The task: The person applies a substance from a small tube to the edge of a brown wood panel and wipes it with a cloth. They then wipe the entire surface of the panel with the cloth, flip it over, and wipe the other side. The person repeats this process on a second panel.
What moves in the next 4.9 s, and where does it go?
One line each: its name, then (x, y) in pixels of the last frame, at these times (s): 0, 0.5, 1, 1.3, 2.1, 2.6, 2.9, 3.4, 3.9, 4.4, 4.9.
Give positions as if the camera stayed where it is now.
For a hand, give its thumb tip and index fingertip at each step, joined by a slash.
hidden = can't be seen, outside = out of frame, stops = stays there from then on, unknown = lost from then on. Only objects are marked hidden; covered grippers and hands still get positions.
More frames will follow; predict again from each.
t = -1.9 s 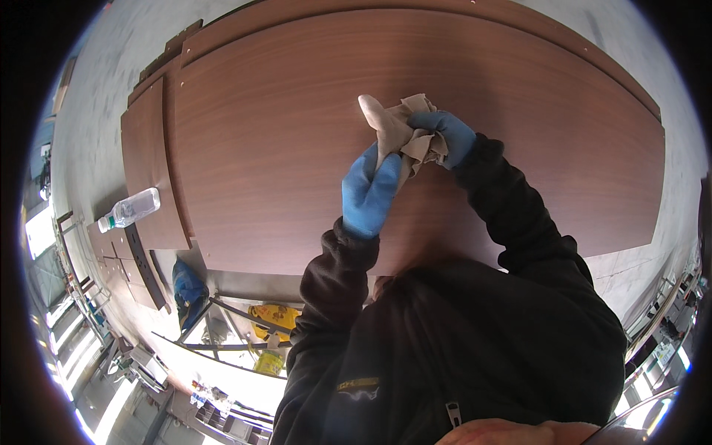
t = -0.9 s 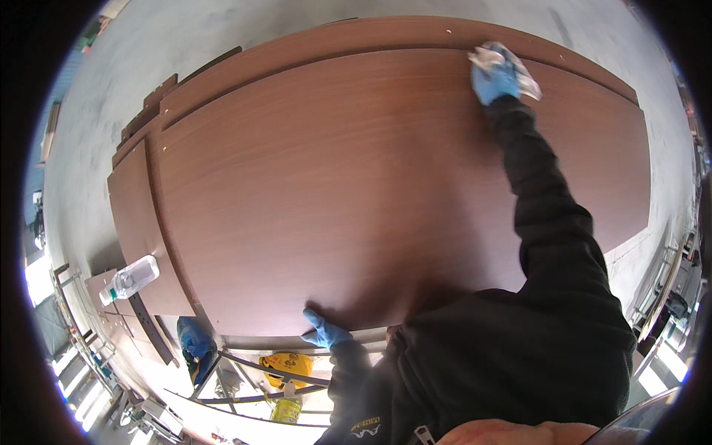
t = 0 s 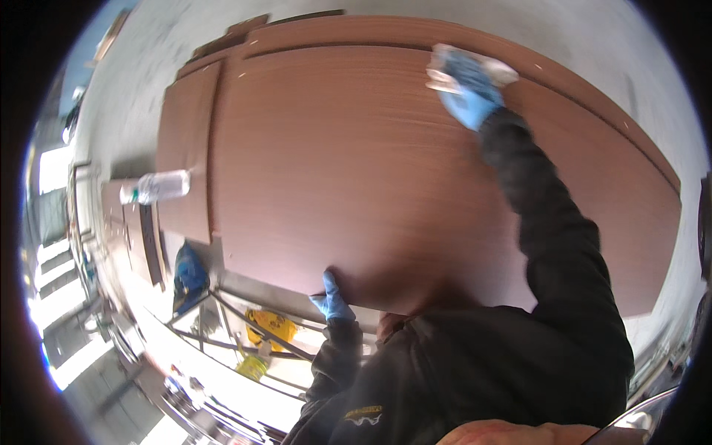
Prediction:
beige wiping cloth: (465, 69) (376, 54) (270, 87) (270, 61) (268, 292) (301, 235) (344, 231) (535, 170) (611, 318) (314, 243) (551, 340)
left hand: (324, 271)/(315, 270) (292, 274)/(278, 265) (298, 275)/(288, 267) (302, 273)/(288, 266) (284, 277)/(285, 262) (270, 279)/(288, 266) (275, 268)/(287, 259) (275, 268)/(288, 258) (269, 264)/(279, 257) (271, 262)/(286, 255) (272, 255)/(287, 244)
right hand: (441, 80)/(437, 71) (331, 69)/(336, 64) (235, 111)/(236, 109) (234, 94)/(233, 86) (261, 302)/(271, 296) (291, 256)/(285, 251) (326, 282)/(313, 262) (512, 176)/(523, 167) (601, 300)/(610, 302) (298, 289)/(289, 265) (567, 341)/(575, 337)

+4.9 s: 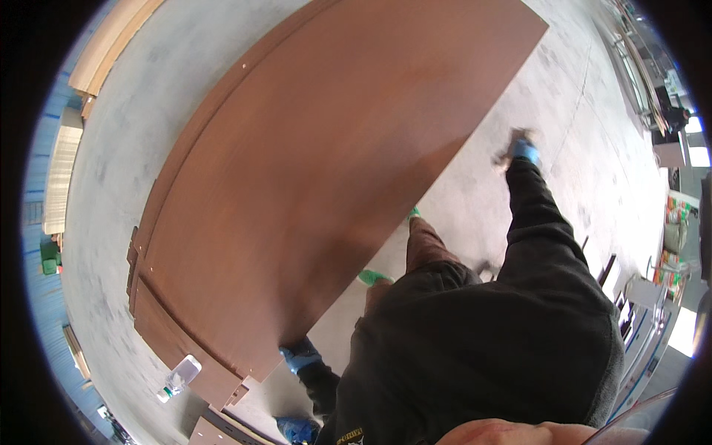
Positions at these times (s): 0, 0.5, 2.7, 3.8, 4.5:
beige wiping cloth: (514, 146) (363, 179) (171, 333) stops
large brown wood panel: (323, 161) (323, 161) (344, 145) (345, 180) (354, 156)
left hand: (275, 344)/(280, 329) (323, 294)/(329, 276) (348, 271)/(360, 255) (400, 269)/(409, 250) (412, 246)/(423, 234)
right hand: (516, 127)/(518, 117) (380, 195)/(353, 180) (310, 35)/(312, 22) (318, 35)/(326, 23) (328, 14)/(331, 16)

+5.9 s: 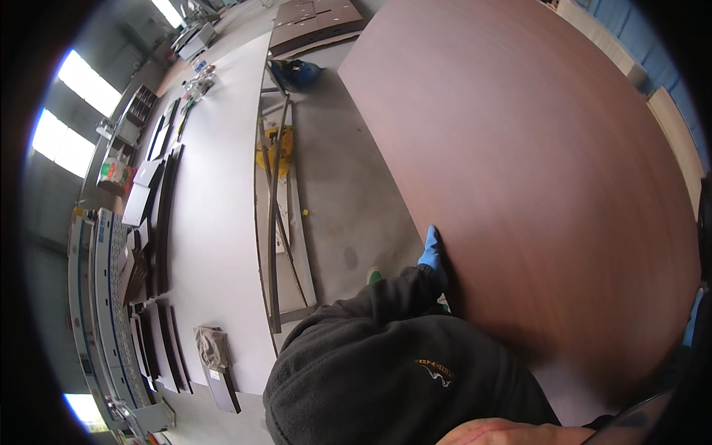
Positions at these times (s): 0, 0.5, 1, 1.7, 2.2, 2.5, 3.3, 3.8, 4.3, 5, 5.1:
large brown wood panel: (556, 217) (418, 115) (322, 50) (182, 65) (162, 77) (187, 65) (217, 53) (208, 60) (209, 80) (225, 58) (232, 62)
left hand: (430, 226)/(458, 231) (312, 186)/(349, 174) (207, 135)/(227, 112) (172, 171)/(175, 157) (176, 142)/(179, 138) (197, 109)/(200, 110) (207, 86)/(210, 88) (203, 104)/(206, 108) (205, 115)/(208, 120) (247, 116)/(250, 121) (264, 120)/(268, 126)

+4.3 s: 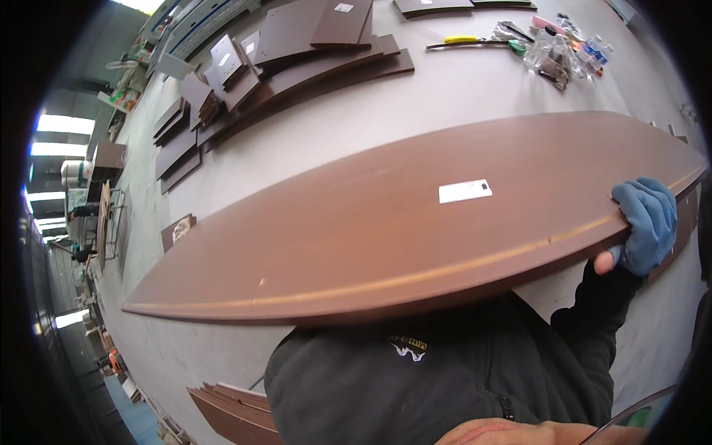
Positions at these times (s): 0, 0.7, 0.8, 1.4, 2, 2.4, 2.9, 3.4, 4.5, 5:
beige wiping cloth: outside outside outside outside outside outside outside outside (512, 397) (456, 234)
large brown wood panel: (417, 217) (440, 213) (443, 215) (435, 199) (331, 197) stops
clear plastic bottle with white cap: outside outside outside outside outside outside outside outside (332, 260) (185, 229)
left hand: (411, 144)/(414, 140) (425, 220)/(424, 217) (420, 246)/(419, 244) (415, 279)/(415, 279) (418, 278)/(415, 278) (435, 292)/(439, 288) outside outside (352, 256)/(332, 233) (199, 217)/(185, 224)
right hand: (580, 271)/(624, 192) (510, 313)/(536, 289) (514, 310)/(531, 292) (506, 286)/(512, 280) (459, 362)/(467, 360) (447, 441)/(451, 444) outside outside (511, 416)/(520, 405) (470, 241)/(468, 233)

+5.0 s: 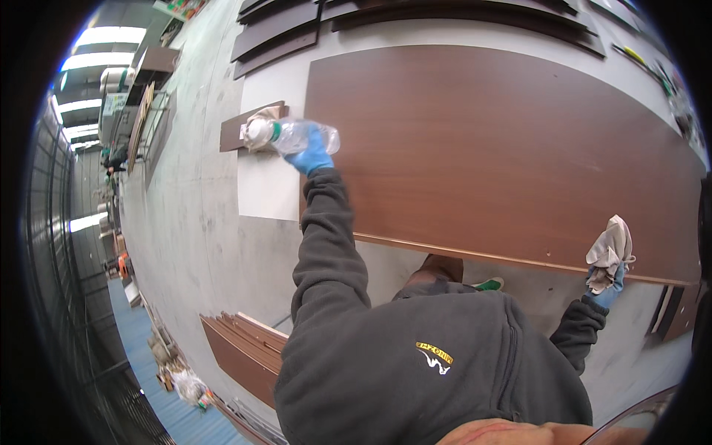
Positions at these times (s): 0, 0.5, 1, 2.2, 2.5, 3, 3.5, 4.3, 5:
beige wiping cloth: (610, 254) (613, 209) (548, 183) (334, 101) (323, 69) (325, 80) (326, 135) (317, 228) (383, 227)
clear plastic bottle with white cap: (294, 137) (256, 193) (263, 190) stops
left hand: (314, 125)/(282, 131) (254, 188)/(251, 191) (284, 197)/(263, 211) (334, 234)/(312, 232) (333, 234)/(312, 233) (333, 235)/(315, 234) (302, 256)/(325, 245) (308, 257)/(335, 247) (338, 252)/(348, 245)
right hand: (622, 267)/(622, 258) (613, 216)/(615, 209) (531, 210)/(546, 185) (339, 122)/(328, 106) (319, 87)/(318, 71) (323, 94)/(317, 80) (330, 152)/(322, 136) (332, 247)/(315, 241) (397, 247)/(379, 238)

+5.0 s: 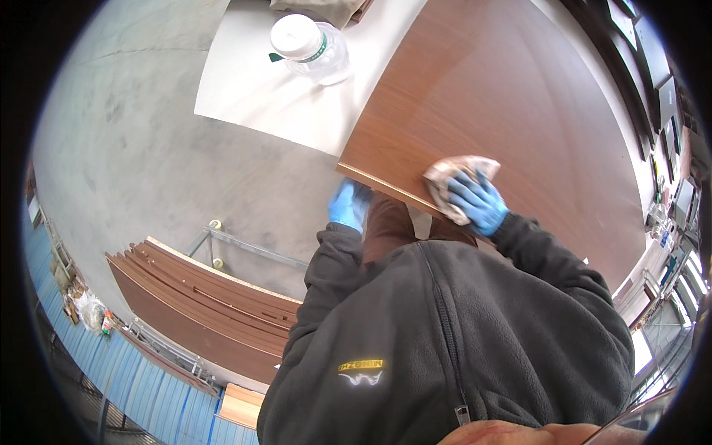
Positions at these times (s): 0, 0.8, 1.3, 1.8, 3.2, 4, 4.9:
beige wiping cloth: (458, 184) (597, 123) outside (425, 33) (587, 260) (461, 80) (317, 143)
left hand: (347, 180)/(355, 171) (329, 165)/(344, 159) (323, 167)/(338, 161) (326, 168)/(338, 161) (305, 155)/(320, 153) (317, 152)/(332, 151) (271, 179)/(301, 169)
right hand: (461, 209)/(448, 194) (590, 100)/(598, 106) (512, 10)/(511, 5) (417, 55)/(413, 30) (591, 248)/(589, 247) (458, 105)/(458, 89) (311, 169)/(301, 143)

